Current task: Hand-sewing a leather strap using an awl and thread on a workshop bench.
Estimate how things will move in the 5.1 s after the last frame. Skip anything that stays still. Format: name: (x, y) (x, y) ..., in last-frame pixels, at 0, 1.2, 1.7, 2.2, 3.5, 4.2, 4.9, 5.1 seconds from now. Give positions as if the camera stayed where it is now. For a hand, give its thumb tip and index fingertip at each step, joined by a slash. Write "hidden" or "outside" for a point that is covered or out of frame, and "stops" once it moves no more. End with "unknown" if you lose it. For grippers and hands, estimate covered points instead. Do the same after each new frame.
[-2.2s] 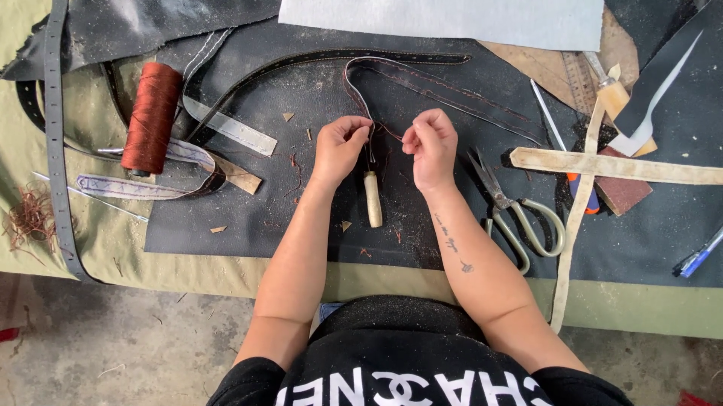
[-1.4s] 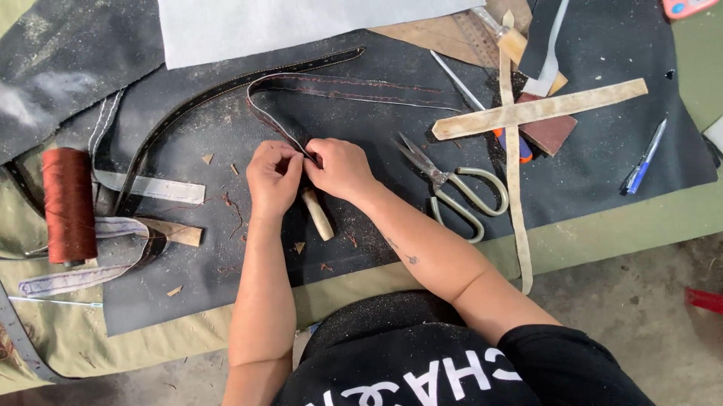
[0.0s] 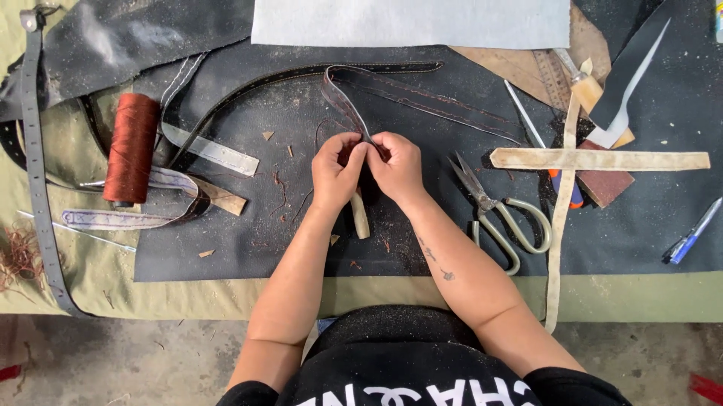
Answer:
length of red sewing thread: hidden (345, 144) (362, 130) (357, 144) (363, 151) (373, 152) hidden hidden
left hand: (361, 144)/(358, 137) (317, 127)/(324, 127) (330, 138)/(334, 126) (339, 133)/(342, 132) (329, 131)/(330, 137) (371, 170)/(357, 150) (313, 141)/(316, 141) (310, 136)/(320, 139)
right hand: (367, 143)/(367, 146) (359, 156)/(372, 173) (385, 131)/(382, 133) (398, 123)/(392, 137) (398, 120)/(393, 135) (396, 124)/(389, 134) (407, 203)/(411, 191) (391, 226)/(394, 206)

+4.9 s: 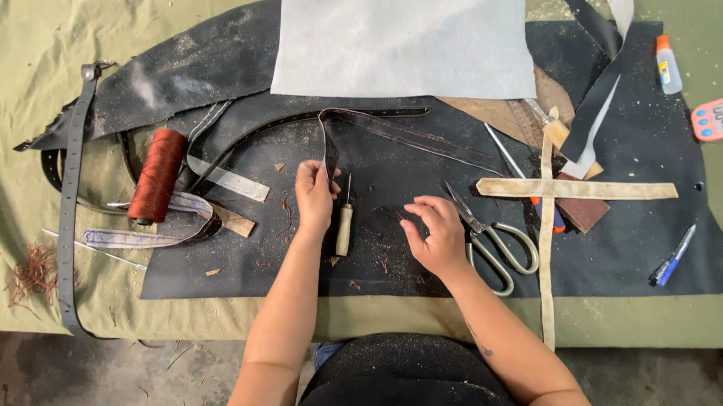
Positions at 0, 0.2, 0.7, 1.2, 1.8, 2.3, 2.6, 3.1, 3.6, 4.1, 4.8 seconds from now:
wooden-handled awl: (346, 220) (346, 220) (346, 220) (353, 222) (370, 200) (379, 199) (385, 195) (434, 203) (373, 184) (365, 194) (363, 192)
length of red sewing thread: hidden hidden hidden hidden (354, 175) (360, 177) (365, 176) (384, 180) hidden hidden hidden
left hand: (321, 168)/(324, 168) (318, 164)/(327, 168) (336, 173)/(336, 170) (330, 172)/(336, 172) (335, 175)/(340, 170) (336, 173)/(342, 171) (338, 172)/(340, 173) (327, 168)/(331, 171) (330, 164)/(333, 160) (319, 164)/(324, 158) (326, 164)/(335, 160)
right hand: (403, 218)/(407, 208) (389, 240)/(391, 223) (335, 252)/(351, 209) (333, 244)/(343, 221) (371, 215)/(367, 188) (375, 212)/(388, 175) (384, 206)/(392, 174) (429, 215)/(435, 194) (371, 195)/(370, 174) (370, 206)/(365, 181) (365, 202)/(362, 179)

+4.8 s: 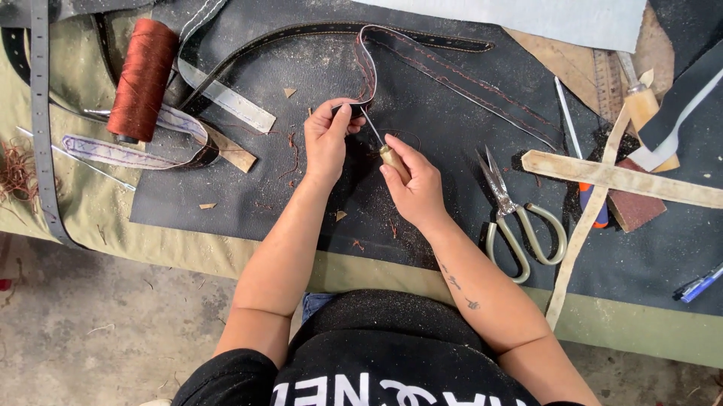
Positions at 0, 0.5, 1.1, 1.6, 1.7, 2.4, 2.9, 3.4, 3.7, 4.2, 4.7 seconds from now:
dark leather strap with red stitching: (393, 39) (394, 39) (393, 39) (394, 39) (395, 39) (409, 52) (408, 53) (420, 55) (419, 54) (402, 42) (399, 39)
left hand: (347, 105)/(358, 102) (351, 107)/(359, 102) (350, 106)/(361, 102) (353, 107)/(359, 103) (355, 105)/(360, 104) (360, 111)/(362, 110) (364, 121)/(365, 123) (364, 118)/(370, 119) (366, 117)/(371, 117) (365, 114)/(367, 101) (365, 111)/(368, 100)
right hand: (386, 164)/(388, 135) (387, 162)/(385, 138) (387, 161)/(390, 135) (386, 162)/(389, 136) (387, 163)/(389, 136) (387, 169)/(381, 141) (391, 175)/(382, 151) (397, 171)/(390, 147) (396, 174)/(393, 149) (399, 161)/(396, 134) (393, 166)/(396, 136)

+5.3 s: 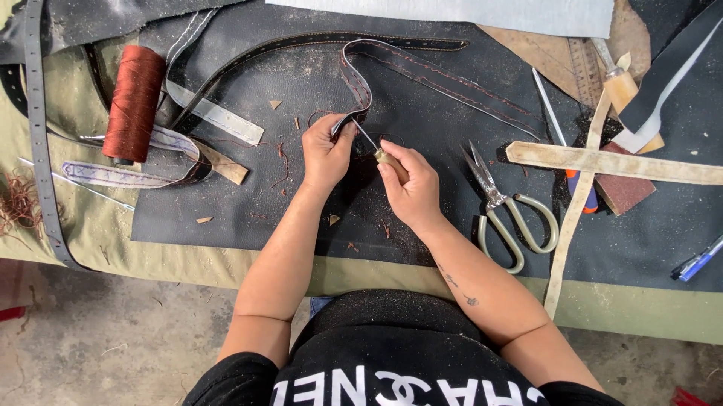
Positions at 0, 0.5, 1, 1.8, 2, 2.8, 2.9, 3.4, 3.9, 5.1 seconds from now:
length of red sewing thread: (313, 116) (313, 116) (313, 116) (313, 116) (313, 116) (313, 116) (313, 116) (313, 116) hidden (352, 126)
left hand: (351, 120)/(356, 124) (354, 123)/(358, 133) (353, 123)/(357, 131) (355, 126)/(360, 132) (359, 127)/(362, 133) (359, 129)/(362, 127) (359, 130)/(363, 126) (366, 131)/(368, 128) (352, 115)/(356, 99) (350, 118)/(352, 119)

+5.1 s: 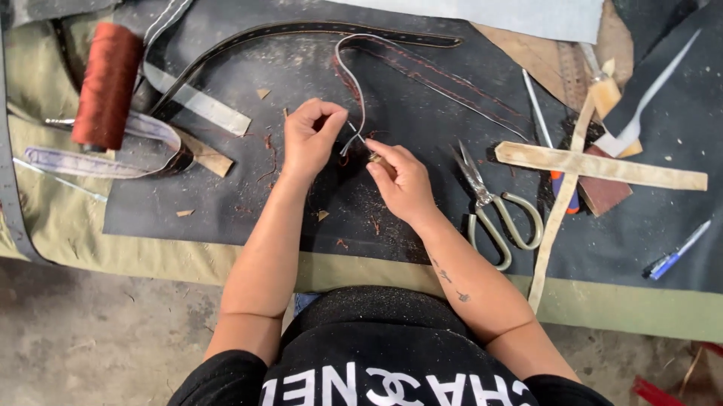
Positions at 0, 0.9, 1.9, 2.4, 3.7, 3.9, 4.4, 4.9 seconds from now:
left hand: (344, 111)/(346, 113) (377, 140)/(355, 100) (356, 122)/(360, 117) (345, 120)/(353, 118) (318, 102)/(327, 103) (327, 106)/(336, 106) (335, 110)/(345, 110) (343, 110)/(350, 107)
right hand: (372, 164)/(367, 142) (380, 156)/(381, 135) (376, 159)/(373, 140) (369, 161)/(367, 141) (379, 160)/(377, 142) (376, 162)/(372, 143) stops

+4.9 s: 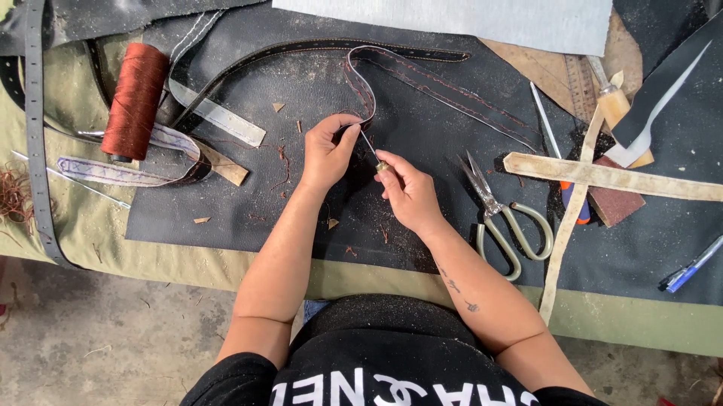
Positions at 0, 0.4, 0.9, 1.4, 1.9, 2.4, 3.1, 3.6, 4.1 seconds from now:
left hand: (354, 122)/(360, 119) (363, 130)/(364, 131) (371, 138)/(361, 114) (371, 134)/(367, 122) (364, 131)/(369, 130) (367, 135)/(371, 135) (332, 116)/(347, 111) (364, 129)/(362, 116) (365, 135)/(366, 130)

